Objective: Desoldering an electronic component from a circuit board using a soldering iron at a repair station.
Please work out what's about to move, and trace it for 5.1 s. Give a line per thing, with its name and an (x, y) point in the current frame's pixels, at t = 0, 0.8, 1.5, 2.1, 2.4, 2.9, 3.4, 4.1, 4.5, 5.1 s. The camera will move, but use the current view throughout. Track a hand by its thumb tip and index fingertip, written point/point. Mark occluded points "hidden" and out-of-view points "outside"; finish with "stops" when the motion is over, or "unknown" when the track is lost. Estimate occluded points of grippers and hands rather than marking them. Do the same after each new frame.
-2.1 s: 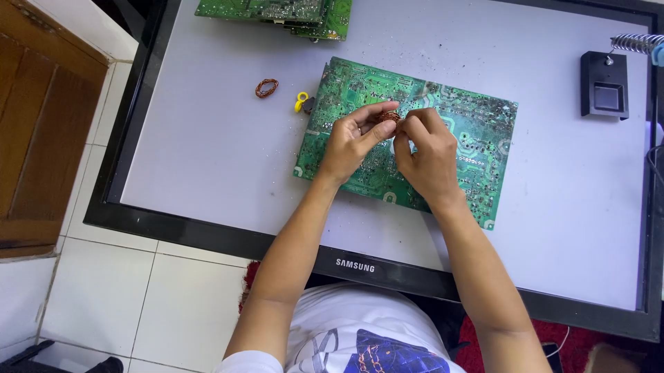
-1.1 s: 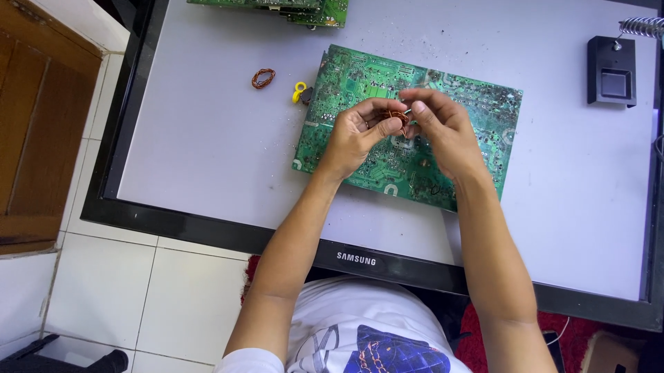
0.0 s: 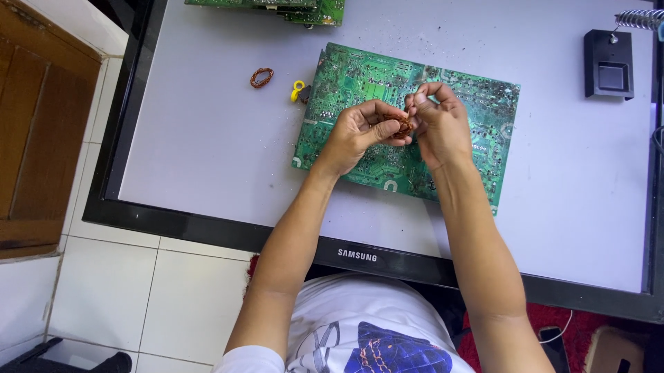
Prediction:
copper wire coil: (400, 127) (411, 127) (376, 109) (389, 99) (390, 107) (388, 112) (388, 111) (383, 112) (390, 115) (392, 116)
left hand: (400, 124)/(405, 115) (416, 131)/(412, 128) (372, 100)/(375, 91) (387, 108)/(388, 79) (387, 115)/(391, 87) (390, 117)/(392, 97) (390, 116)/(392, 94) (385, 114)/(389, 95) (390, 104)/(395, 93) (391, 108)/(396, 96)
right hand: (415, 91)/(419, 91) (448, 67)/(454, 71) (417, 96)/(408, 93) (406, 97)/(402, 95) (398, 102)/(398, 99) (394, 101)/(395, 96) (397, 98)/(399, 101) (396, 106)/(392, 118) (396, 111)/(404, 109) (410, 96)/(398, 94)

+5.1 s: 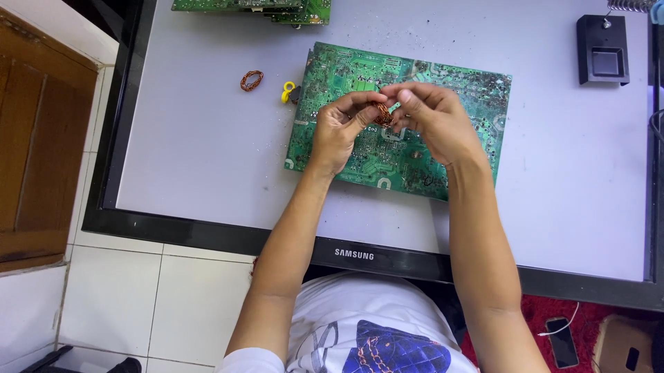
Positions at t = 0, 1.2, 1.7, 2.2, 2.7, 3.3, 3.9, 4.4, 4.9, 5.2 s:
copper wire coil: (382, 113) (379, 112) (374, 111) (383, 110) (383, 117) (381, 123) (372, 127) (386, 105) stops
left hand: (380, 105)/(384, 93) (376, 110)/(380, 97) (373, 107)/(379, 91) (376, 105)/(382, 90) (377, 111)/(381, 93) (375, 107)/(382, 95) (374, 105)/(384, 98) (390, 119)/(381, 77) (385, 116)/(390, 86) (387, 118)/(392, 89)
right hand: (399, 92)/(388, 90) (393, 93)/(395, 95) (376, 107)/(381, 101) (378, 108)/(383, 92) (383, 104)/(385, 95) (384, 118)/(389, 109) (385, 124)/(383, 113) (392, 107)/(395, 104) (387, 112)/(396, 115) (390, 113)/(398, 112)

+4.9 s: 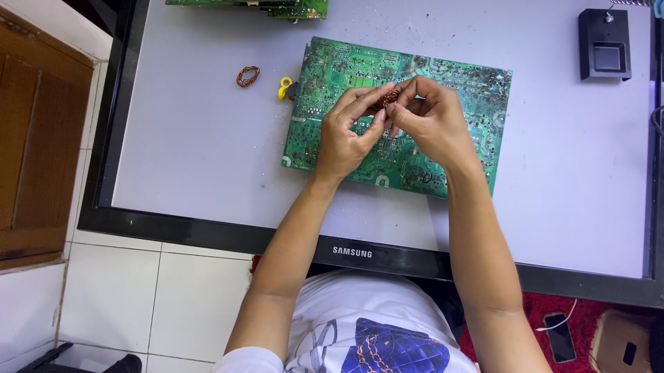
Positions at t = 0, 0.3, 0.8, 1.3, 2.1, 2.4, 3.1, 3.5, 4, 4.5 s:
copper wire coil: (389, 99) (390, 102) (392, 100) (390, 102) (410, 91) (435, 102) (462, 132) (443, 111) (358, 125) (283, 106)
left hand: (384, 112)/(389, 81) (386, 114)/(391, 85) (384, 110)/(388, 82) (384, 112)/(385, 83) (347, 92)/(347, 70) (304, 89)/(295, 67) (308, 100)/(296, 78) (343, 102)/(334, 70) (365, 127)/(365, 107) (281, 109)/(284, 90)
right hand: (386, 108)/(395, 111) (390, 109)/(398, 108) (403, 100)/(402, 88) (389, 107)/(394, 89) (408, 92)/(423, 84) (436, 105)/(436, 98) (467, 125)/(470, 125) (444, 105)/(444, 103) (389, 136)/(389, 113) (495, 144)/(510, 131)

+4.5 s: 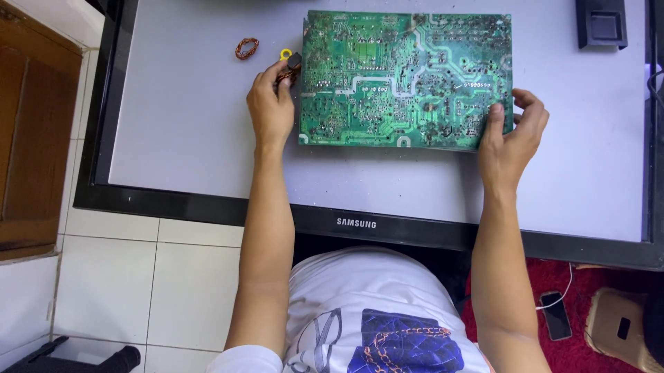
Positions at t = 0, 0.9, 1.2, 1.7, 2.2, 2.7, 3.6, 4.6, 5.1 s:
left hand: (283, 82)/(285, 62) (306, 84)/(305, 68) (304, 80)/(304, 64) (301, 77)/(301, 63) (304, 76)/(291, 62) (288, 91)/(262, 30) (351, 92)/(332, 48) (295, 69)/(294, 60) (294, 73)/(296, 59)
right hand: (499, 105)/(514, 93) (520, 104)/(516, 111) (526, 104)/(521, 110) (516, 103)/(507, 113) (503, 104)/(506, 126) (528, 95)/(533, 101) (486, 104)/(508, 79) outside unknown

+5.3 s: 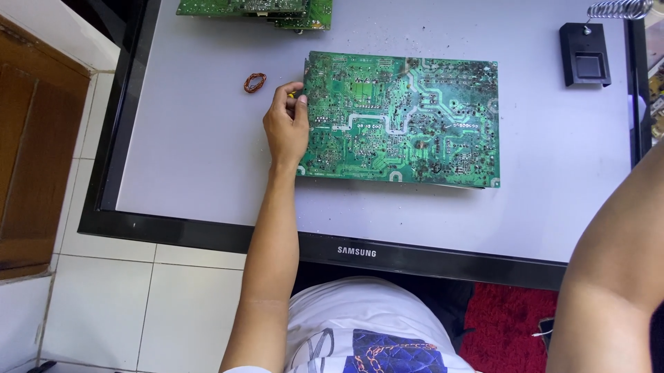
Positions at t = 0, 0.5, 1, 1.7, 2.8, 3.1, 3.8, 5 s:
blue-handled soldering iron: (587, 43) (533, 68) (501, 103) (499, 106) (500, 104) (500, 105) (497, 103) (496, 110)

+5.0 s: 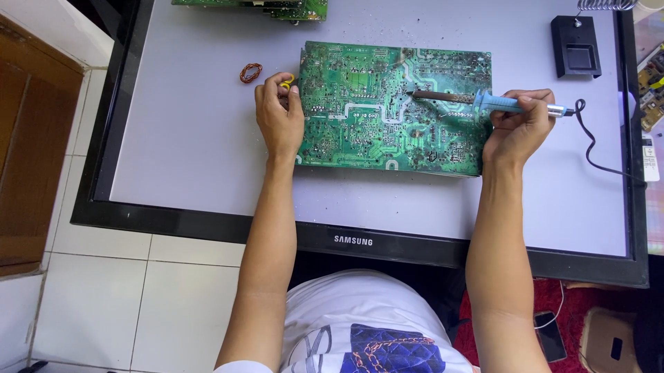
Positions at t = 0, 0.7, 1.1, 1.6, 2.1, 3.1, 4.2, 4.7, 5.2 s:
blue-handled soldering iron: (490, 102) (492, 99) (492, 99) (492, 99) (492, 97) (437, 54) (490, 80) (491, 58) (491, 76)
left hand: (292, 90)/(290, 76) (290, 83)/(277, 66) (291, 102)/(279, 75) (323, 95)/(303, 58) (299, 95)/(290, 78) (300, 95)/(297, 84) stops
right hand: (520, 102)/(524, 105) (529, 91)/(526, 98) (531, 89)/(527, 96) (531, 90)/(528, 98) (531, 83)/(530, 94) (454, 15)/(465, 39) (531, 58)/(527, 75) (518, 26)/(527, 36) (513, 59)/(526, 64)

